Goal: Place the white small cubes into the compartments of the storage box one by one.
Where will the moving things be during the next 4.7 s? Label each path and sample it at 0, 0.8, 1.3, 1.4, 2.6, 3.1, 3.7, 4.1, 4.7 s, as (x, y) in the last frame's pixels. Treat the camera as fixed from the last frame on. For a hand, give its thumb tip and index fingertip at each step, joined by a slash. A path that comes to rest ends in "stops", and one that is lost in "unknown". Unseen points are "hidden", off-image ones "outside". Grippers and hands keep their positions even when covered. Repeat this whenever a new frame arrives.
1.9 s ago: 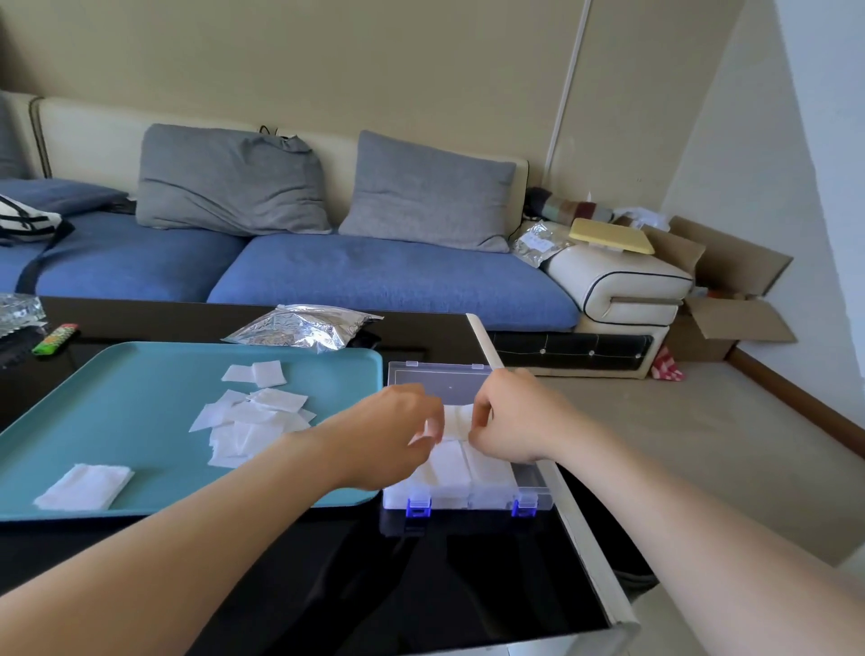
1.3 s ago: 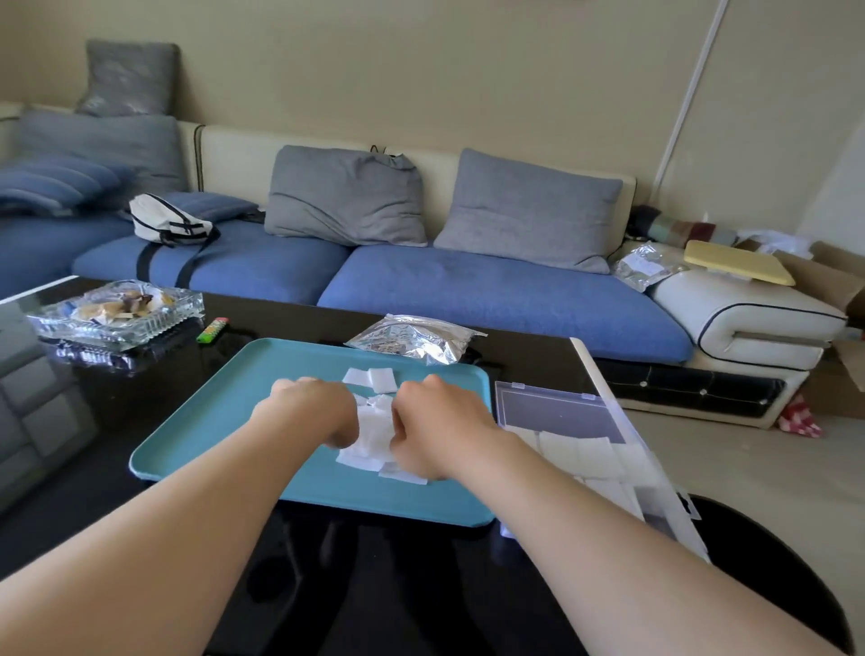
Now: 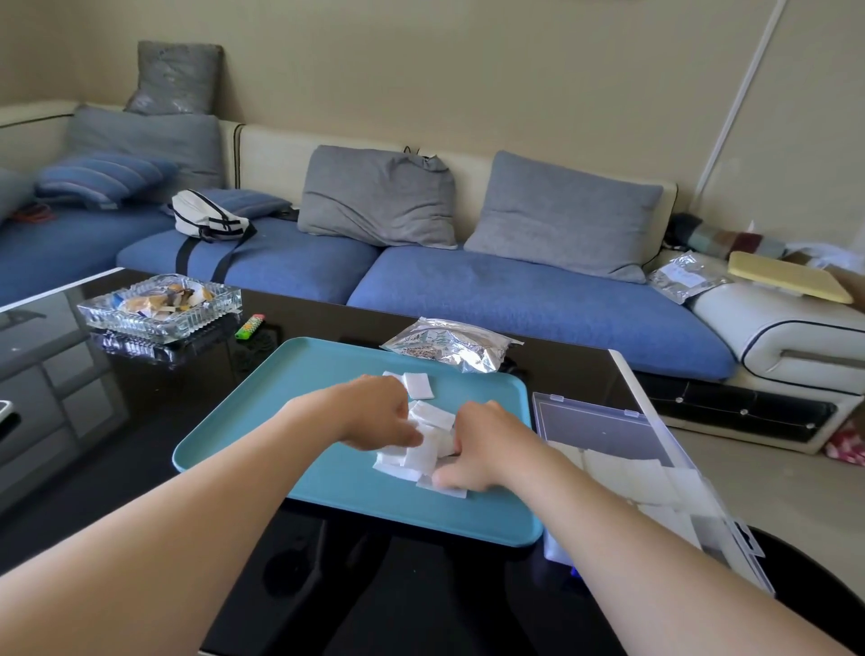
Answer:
stack of white square pads: hidden (429, 390) (458, 381) (458, 376) (464, 381) (469, 399) (426, 376) (413, 368) (424, 366)
small white square pad: (443, 484) (463, 428) (463, 385) (466, 378) hidden hidden hidden hidden hidden
left hand: (419, 433)/(385, 432) (432, 372)/(448, 379) (453, 373)/(470, 374) (456, 375)/(474, 371) (445, 369)/(461, 378) (462, 379)/(484, 392) (406, 374)/(420, 370) (393, 363)/(402, 354) (411, 381)/(423, 354)
right hand: (439, 475)/(473, 451) (457, 415)/(460, 419) (461, 369)/(459, 370) (464, 365)/(460, 364) (485, 359)/(476, 345) (465, 370)/(472, 356) (471, 424)/(472, 428) (440, 428)/(439, 406) (487, 373)/(470, 377)

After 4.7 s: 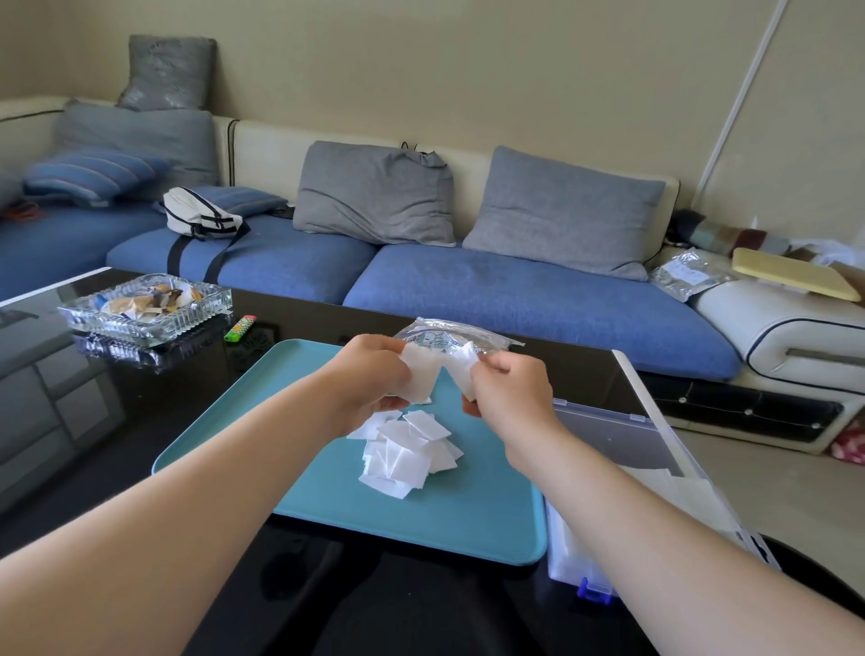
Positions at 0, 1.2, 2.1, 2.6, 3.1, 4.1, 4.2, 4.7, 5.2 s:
stack of white square pads: (419, 372) (446, 362) (393, 378) (395, 382) (418, 392) (408, 381) (408, 378) (399, 374) (388, 373)
small white square pad: (462, 372) (449, 354) hidden hidden hidden hidden hidden hidden hidden
small white square pad: (427, 425) (427, 425) (419, 423) (439, 401) (422, 392) hidden hidden hidden hidden
left hand: (406, 387)/(419, 358) (438, 354)/(437, 356) (377, 371)/(393, 370) (383, 369)/(393, 365) (401, 394)/(412, 393) (389, 383)/(407, 381) (387, 379)/(407, 377) (377, 373)/(396, 366) (364, 370)/(384, 365)
right hand: (487, 379)/(469, 382) (453, 360)/(444, 374) (442, 428)/(433, 416) (472, 396)/(449, 393) (442, 380)/(436, 363) (443, 445)/(431, 429) (451, 434)/(437, 427) (454, 405)/(447, 412) (412, 423)/(431, 417)

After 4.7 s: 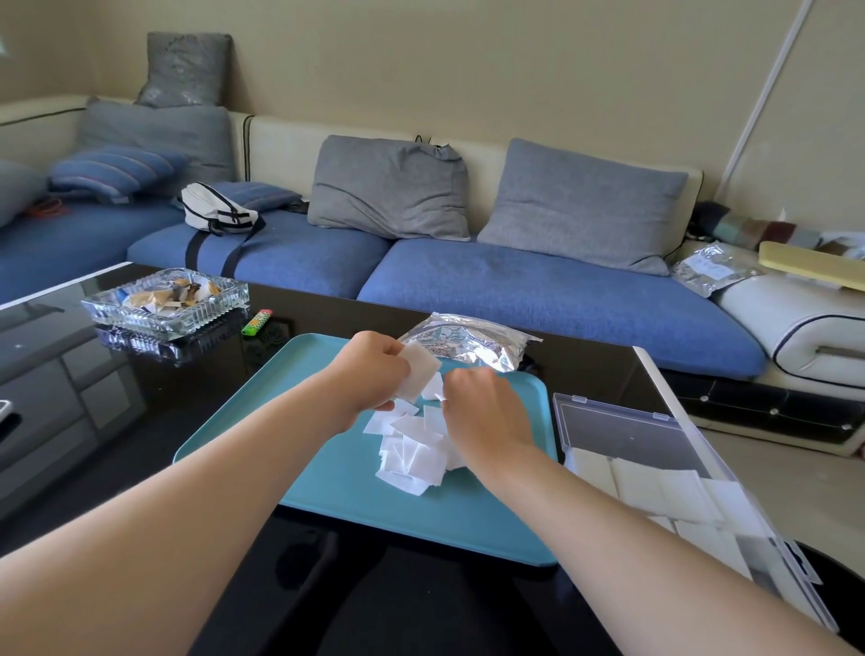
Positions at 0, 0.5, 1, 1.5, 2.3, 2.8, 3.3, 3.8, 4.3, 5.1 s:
stack of white square pads: (416, 369) (405, 368) (415, 380) (448, 378) (469, 365) (472, 368) (474, 366) (471, 364) (471, 371) (412, 371)
left hand: (394, 368)/(414, 362) (381, 365)/(401, 360) (396, 368)/(419, 373) (436, 376)/(434, 366) (454, 355)/(483, 374) (460, 352)/(482, 360) (454, 361)/(486, 351) (454, 355)/(480, 348) (476, 381)/(493, 374) (396, 368)/(409, 364)
right hand: (472, 402)/(465, 408) (429, 420)/(449, 414) (483, 377)/(457, 372) (485, 361)/(466, 360) (471, 386)/(457, 373) (456, 390)/(468, 343) (454, 387)/(471, 339) (466, 387)/(467, 333) (448, 393)/(461, 342) (423, 441)/(430, 433)

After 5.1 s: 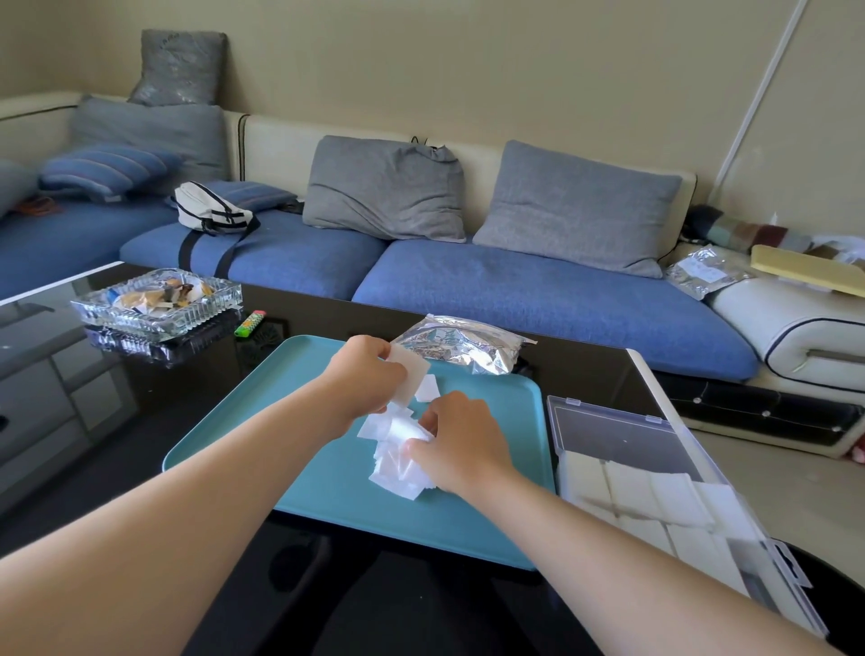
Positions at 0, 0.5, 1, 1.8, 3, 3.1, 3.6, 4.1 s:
stack of white square pads: (406, 373) (428, 372) (475, 384) (483, 395) (501, 385) (514, 388) (650, 436) (765, 564)
small white square pad: (409, 433) (448, 389) (478, 381) hidden hidden hidden hidden hidden
left hand: (390, 371)/(403, 366) (415, 374)/(435, 373) (460, 369)/(484, 383) (485, 406)/(506, 409) (502, 386)/(495, 371) (525, 390)/(506, 370) (626, 455)/(608, 442) (665, 536)/(731, 539)
right hand: (417, 444)/(424, 436) (436, 407)/(442, 400) (494, 372)/(484, 359) (459, 424)/(468, 352) (536, 388)/(526, 414) (542, 387)/(532, 416) (661, 424)/(646, 427) (780, 551)/(781, 533)

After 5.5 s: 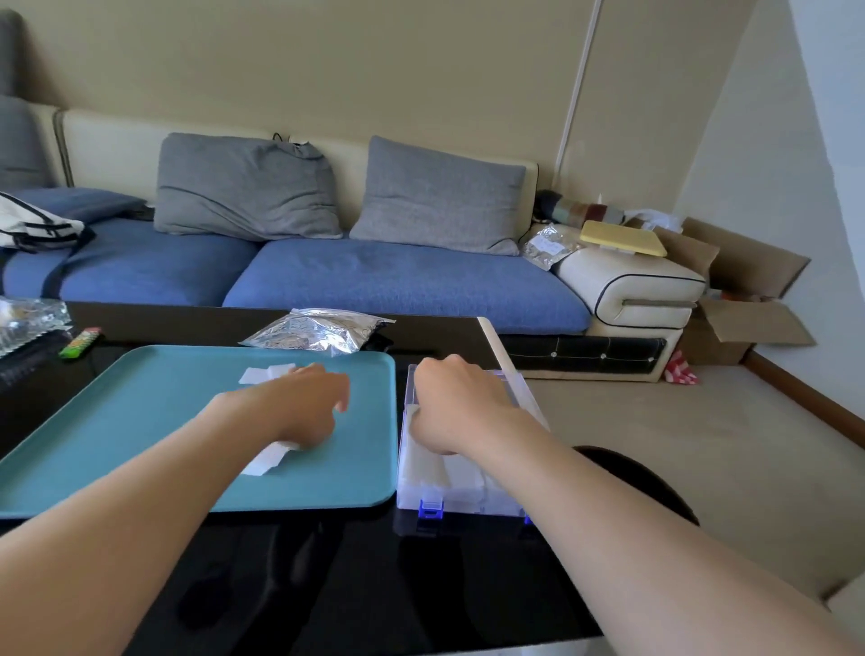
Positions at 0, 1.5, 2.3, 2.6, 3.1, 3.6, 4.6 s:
thin stack of white square pads: hidden (313, 406) (325, 370) (326, 355) (321, 348) (295, 359) (281, 370)
left hand: (319, 405)/(345, 405) (305, 411)/(312, 385) (309, 388)/(308, 364) (309, 357)/(317, 342) (306, 357)/(316, 342) (275, 353)/(275, 334) (281, 373)/(278, 358)
right hand: (433, 411)/(434, 403) (324, 423)/(333, 402) (329, 359)/(329, 361) (327, 345)/(328, 346) (303, 356)/(319, 332) (308, 390)/(325, 375) (293, 390)/(291, 393)

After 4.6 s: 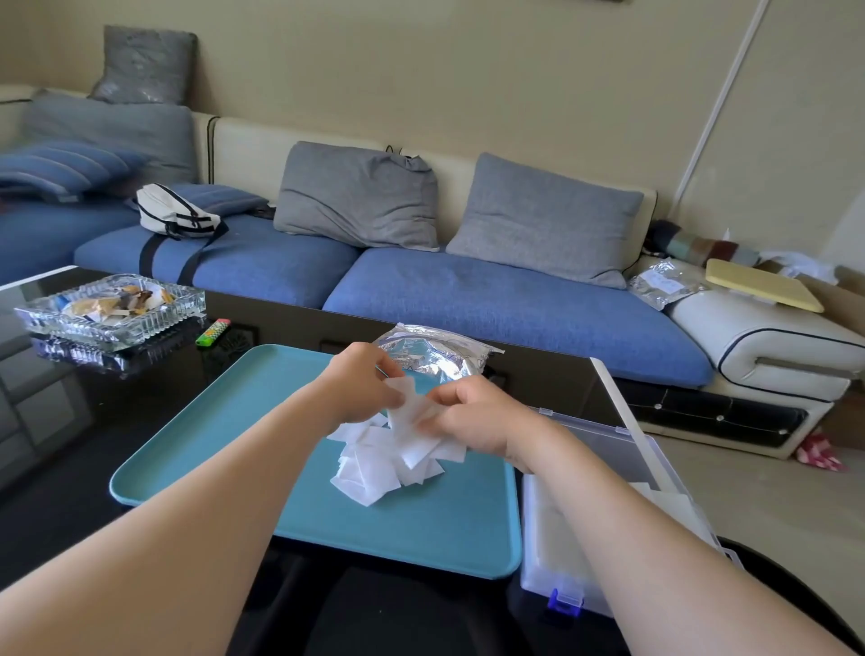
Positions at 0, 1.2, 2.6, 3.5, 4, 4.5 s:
thin stack of white square pads: (401, 396) (413, 384) (430, 386) (435, 371) (436, 385) (590, 449)
small white square pad: (418, 436) (461, 382) hidden hidden hidden hidden
left hand: (401, 400)/(400, 383) (415, 367)/(433, 381) (431, 390)/(451, 393) (435, 341)/(460, 366) (444, 344)/(464, 377) (541, 427)/(542, 443)
right hand: (417, 424)/(414, 425) (479, 369)/(462, 355) (410, 407)/(426, 369) (406, 388)/(438, 357) (456, 358)/(451, 385) (581, 410)/(579, 435)

